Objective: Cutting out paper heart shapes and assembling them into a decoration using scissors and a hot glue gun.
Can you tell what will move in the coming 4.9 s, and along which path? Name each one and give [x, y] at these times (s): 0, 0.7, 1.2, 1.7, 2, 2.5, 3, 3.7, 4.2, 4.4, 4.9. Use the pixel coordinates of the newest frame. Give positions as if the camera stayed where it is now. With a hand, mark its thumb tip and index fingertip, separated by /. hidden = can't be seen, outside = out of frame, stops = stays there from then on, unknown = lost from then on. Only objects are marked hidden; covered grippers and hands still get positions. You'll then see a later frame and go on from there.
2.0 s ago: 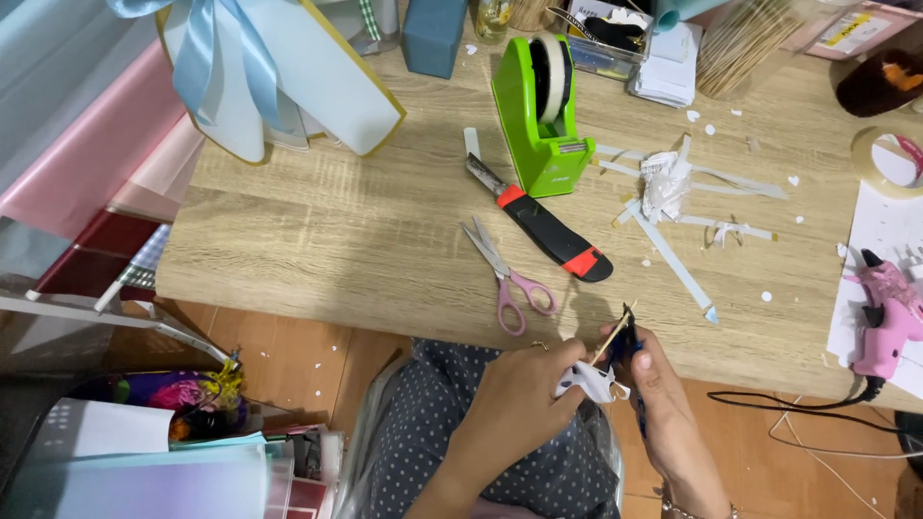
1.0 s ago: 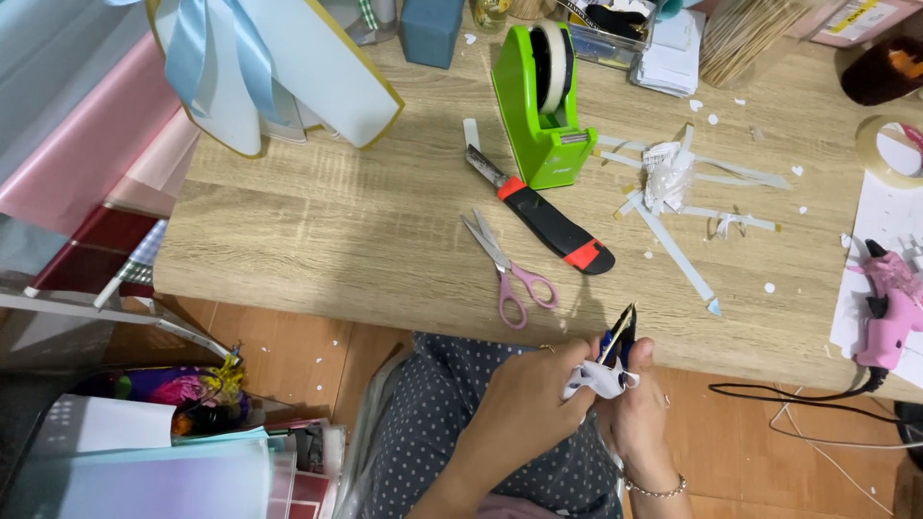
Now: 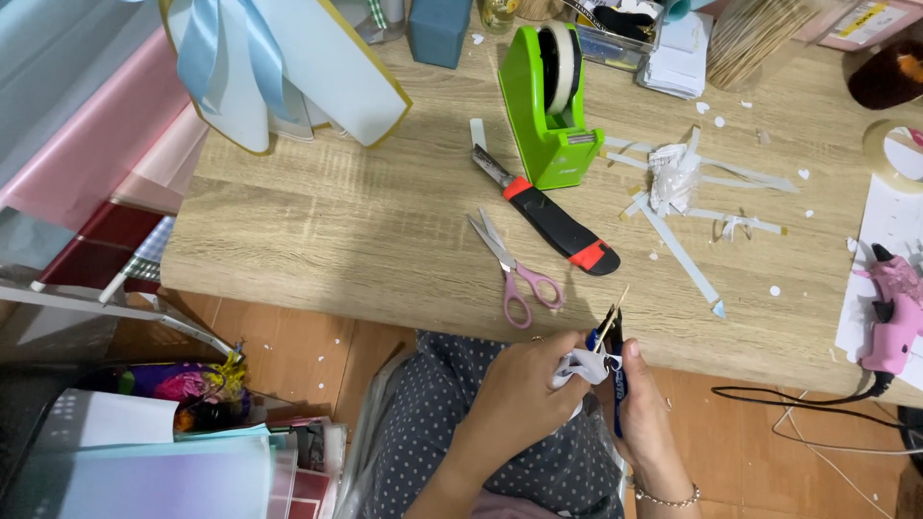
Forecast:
blue-handled cutting pliers: [614, 350] [623, 347] [623, 350] [626, 352] [636, 339] [623, 351] [621, 355] [648, 317] [735, 284] [774, 283] [753, 301]
bunch of white paper scraps: [581, 368] [593, 363] [591, 350] [599, 352] [615, 329] [590, 325] [588, 333] [594, 316] [588, 277] [604, 250] [660, 179]
left hand: [583, 376]/[575, 375] [586, 375]/[565, 379] [597, 355]/[568, 365] [601, 357]/[586, 366] [626, 332]/[601, 341] [620, 330]/[595, 341] [618, 339]/[600, 350] [618, 319]/[595, 337] [634, 286]/[631, 264] [643, 263]/[655, 226] [720, 196]/[684, 120]
right hand: [632, 340]/[580, 324] [649, 343]/[597, 333] [638, 340]/[595, 328] [648, 347]/[606, 326] [658, 332]/[616, 311] [642, 339]/[606, 361] [640, 341]/[601, 362] [671, 310]/[625, 340] [702, 291]/[699, 256] [734, 295]/[735, 254] [762, 299]/[761, 261]

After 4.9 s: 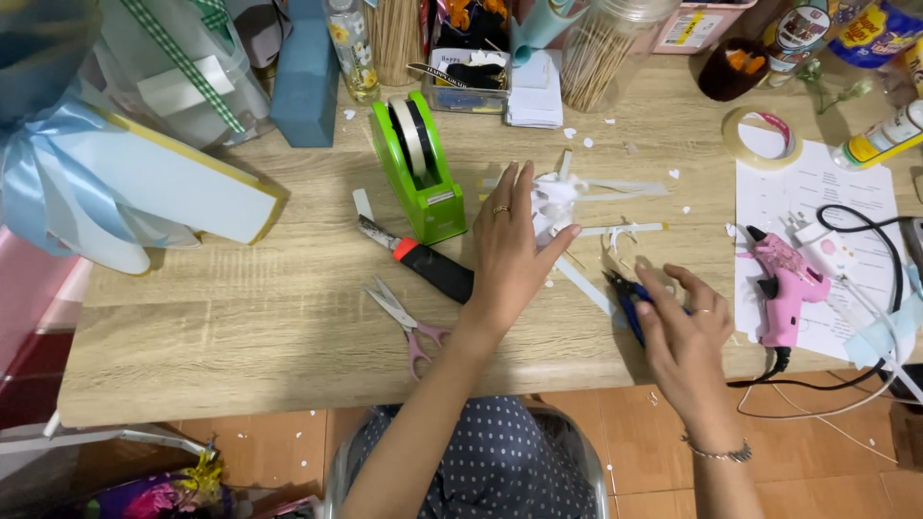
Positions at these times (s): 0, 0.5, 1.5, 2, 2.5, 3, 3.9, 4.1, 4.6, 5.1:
blue-handled cutting pliers: [632, 301] [632, 301] [632, 301] [632, 301] [632, 301] [632, 301] [632, 301] [632, 312] [551, 399] [512, 417]
bunch of white paper scraps: [549, 206] [536, 219] stops
short thin wooden stick: hidden hidden hidden hidden hidden [552, 318] [486, 375] [477, 376] [466, 368] [469, 389]
left hand: [578, 224]/[530, 162] [542, 231]/[529, 186] [289, 337]/[282, 310] [298, 338]/[291, 313] [300, 339]/[295, 314] [359, 355]/[363, 328] [485, 405]/[486, 354] [478, 398]/[481, 368] [468, 400]/[482, 358] [465, 419]/[485, 381]
right hand: [645, 308]/[636, 272] [721, 344]/[716, 327] [578, 289]/[588, 293] [570, 196]/[571, 272] [575, 263]/[571, 264] [581, 333]/[575, 332] [609, 355]/[643, 283] [619, 348]/[656, 287] [558, 424]/[536, 400] [514, 419]/[508, 375]

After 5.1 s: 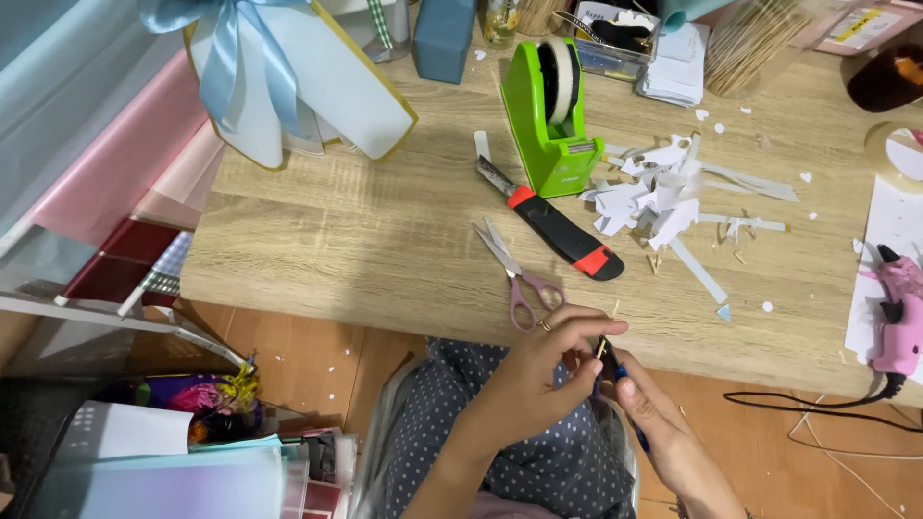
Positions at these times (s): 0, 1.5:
blue-handled cutting pliers: [617, 378] [778, 298]
short thin wooden stick: [606, 334] [528, 337]
left hand: [597, 362]/[626, 329] [529, 352]/[551, 323]
right hand: [622, 379]/[604, 341] [751, 304]/[776, 284]

